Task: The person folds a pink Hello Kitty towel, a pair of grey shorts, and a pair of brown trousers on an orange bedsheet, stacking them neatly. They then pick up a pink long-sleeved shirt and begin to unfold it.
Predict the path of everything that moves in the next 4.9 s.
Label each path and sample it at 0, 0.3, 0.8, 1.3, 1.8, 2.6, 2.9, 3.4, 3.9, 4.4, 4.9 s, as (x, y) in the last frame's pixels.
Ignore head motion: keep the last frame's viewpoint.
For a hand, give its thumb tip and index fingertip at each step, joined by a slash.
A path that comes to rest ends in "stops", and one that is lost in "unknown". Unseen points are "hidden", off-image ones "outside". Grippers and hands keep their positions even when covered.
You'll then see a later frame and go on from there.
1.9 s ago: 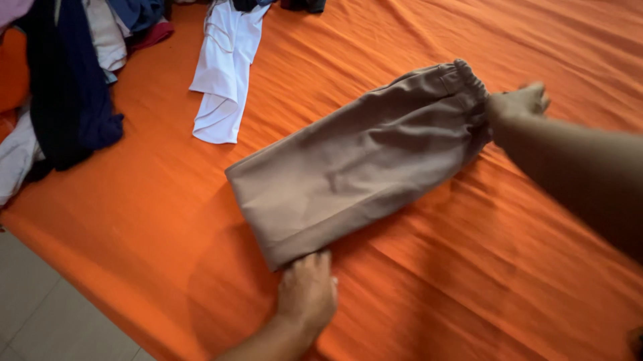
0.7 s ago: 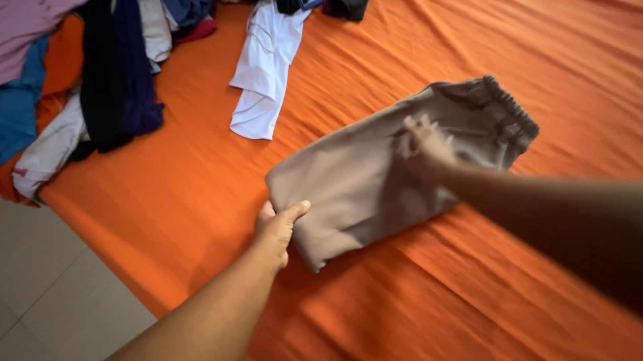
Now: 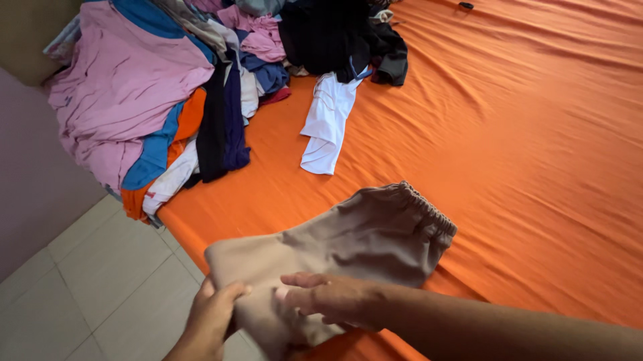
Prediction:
brown trousers: (332, 256) (362, 262) (396, 231) (398, 234) (406, 230) (455, 324) outside outside hidden outside outside
left hand: (244, 281)/(239, 267) (336, 211)/(307, 201) (394, 255)/(378, 203) (386, 214)/(365, 184) (392, 206)/(386, 220) (423, 283)/(428, 305) outside unknown
right hand: (281, 300)/(281, 281) (346, 268)/(336, 240) (457, 218)/(459, 209) (443, 204)/(489, 190) (445, 222)/(420, 236) (556, 290)/(469, 301) outside unknown

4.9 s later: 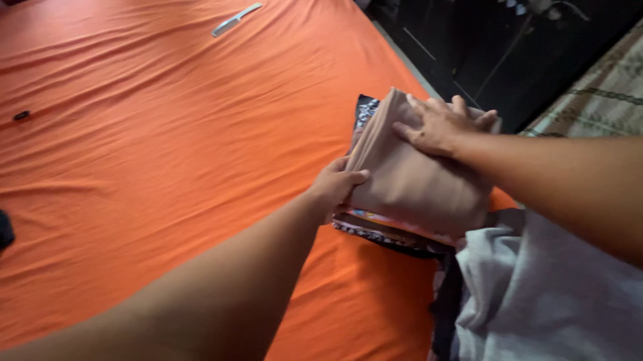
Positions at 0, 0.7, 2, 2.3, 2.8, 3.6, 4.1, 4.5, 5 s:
left hand: (366, 171)/(362, 160) (297, 206)/(298, 199) unknown
right hand: (390, 129)/(410, 95) (384, 114)/(403, 63) outside unknown

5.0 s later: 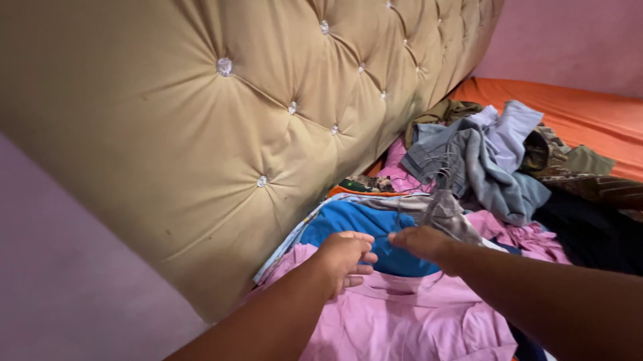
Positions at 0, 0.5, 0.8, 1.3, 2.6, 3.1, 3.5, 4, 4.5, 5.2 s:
pink long-sleeved shirt: (402, 321) (388, 336) (392, 340) outside hidden hidden hidden hidden hidden hidden
wire hanger: (400, 233) (398, 254) (445, 273) outside hidden hidden hidden hidden hidden hidden
left hand: (367, 246)/(374, 241) (351, 273)/(329, 241) (332, 259)/(335, 255) (308, 257)/(322, 260) unknown
right hand: (393, 239)/(394, 243) (381, 255)/(382, 270) (426, 287)/(419, 294) outside/(599, 322) unknown

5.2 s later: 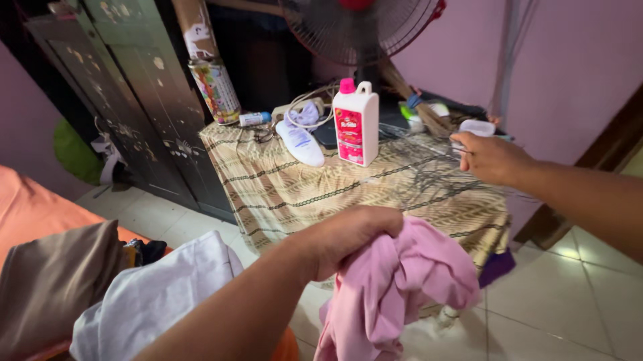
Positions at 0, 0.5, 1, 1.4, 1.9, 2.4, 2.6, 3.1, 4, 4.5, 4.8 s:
pink long-sleeved shirt: (397, 281) (374, 244) (364, 244) (321, 261) outside hidden hidden hidden hidden hidden hidden
wire hanger: (447, 160) (446, 158) (428, 149) hidden hidden hidden hidden hidden hidden hidden hidden
left hand: (398, 230)/(401, 238) (381, 201)/(378, 209) (362, 197)/(369, 205) (288, 182)/(320, 189) unknown
right hand: (470, 157)/(454, 141) (448, 167)/(436, 144) (437, 149)/(431, 136) (377, 285)/(345, 248) outside unknown

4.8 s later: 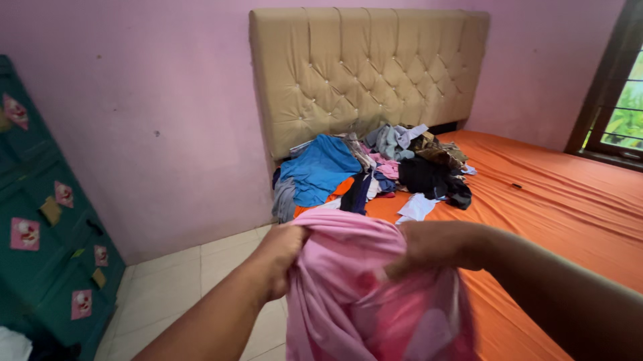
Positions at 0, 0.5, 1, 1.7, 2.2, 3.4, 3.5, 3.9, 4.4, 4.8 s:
pink long-sleeved shirt: (372, 291) (377, 293) (361, 294) (379, 294) (392, 294) (395, 286) (387, 282) (391, 286) (357, 278) (381, 282)
left hand: (322, 221)/(338, 225) (336, 236)/(354, 243) (332, 268)/(328, 267) (365, 247)/(370, 242) (388, 277)/(385, 262) (396, 270)/(400, 260) (380, 282)/(367, 273) (383, 246)/(393, 262) (375, 224)/(373, 211) (415, 234)/(416, 213)
right hand: (389, 274)/(380, 269) (390, 264)/(381, 242) (388, 252)/(377, 256) (367, 287)/(365, 271) (407, 275)/(399, 263) (397, 258)/(397, 245) (395, 248)/(381, 236) (391, 250)/(401, 206) (372, 243)/(359, 232) (366, 250)/(360, 250)

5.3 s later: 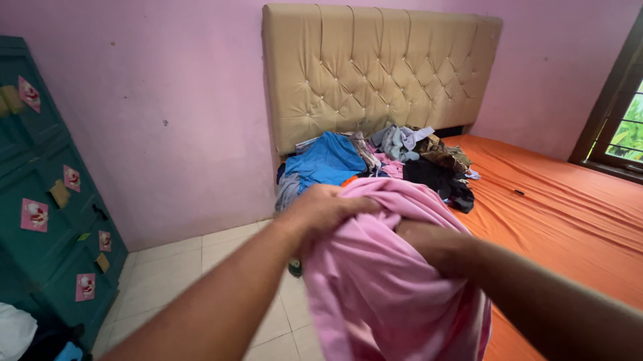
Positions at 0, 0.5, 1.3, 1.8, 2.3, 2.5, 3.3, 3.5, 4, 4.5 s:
pink long-sleeved shirt: (392, 276) (368, 259) (382, 249) (373, 252) (315, 251) (290, 261) (360, 248) (372, 242) (384, 240) (389, 232)
left hand: (374, 207)/(364, 215) (314, 239)/(303, 239) (340, 201)/(384, 213) (349, 227)/(385, 254) (219, 212)/(249, 218) (219, 199)/(248, 207) (342, 226)/(331, 220) (362, 256)/(342, 235) (364, 201)/(350, 200) (377, 240)/(373, 234)
right hand: (372, 242)/(362, 246) (418, 161)/(392, 178) (401, 150)/(380, 160) (402, 154)/(382, 167) (503, 160)/(497, 168) (525, 157)/(525, 159) (367, 152)/(355, 164) (379, 140)/(366, 153) (409, 117)/(387, 136) (398, 110)/(375, 130)

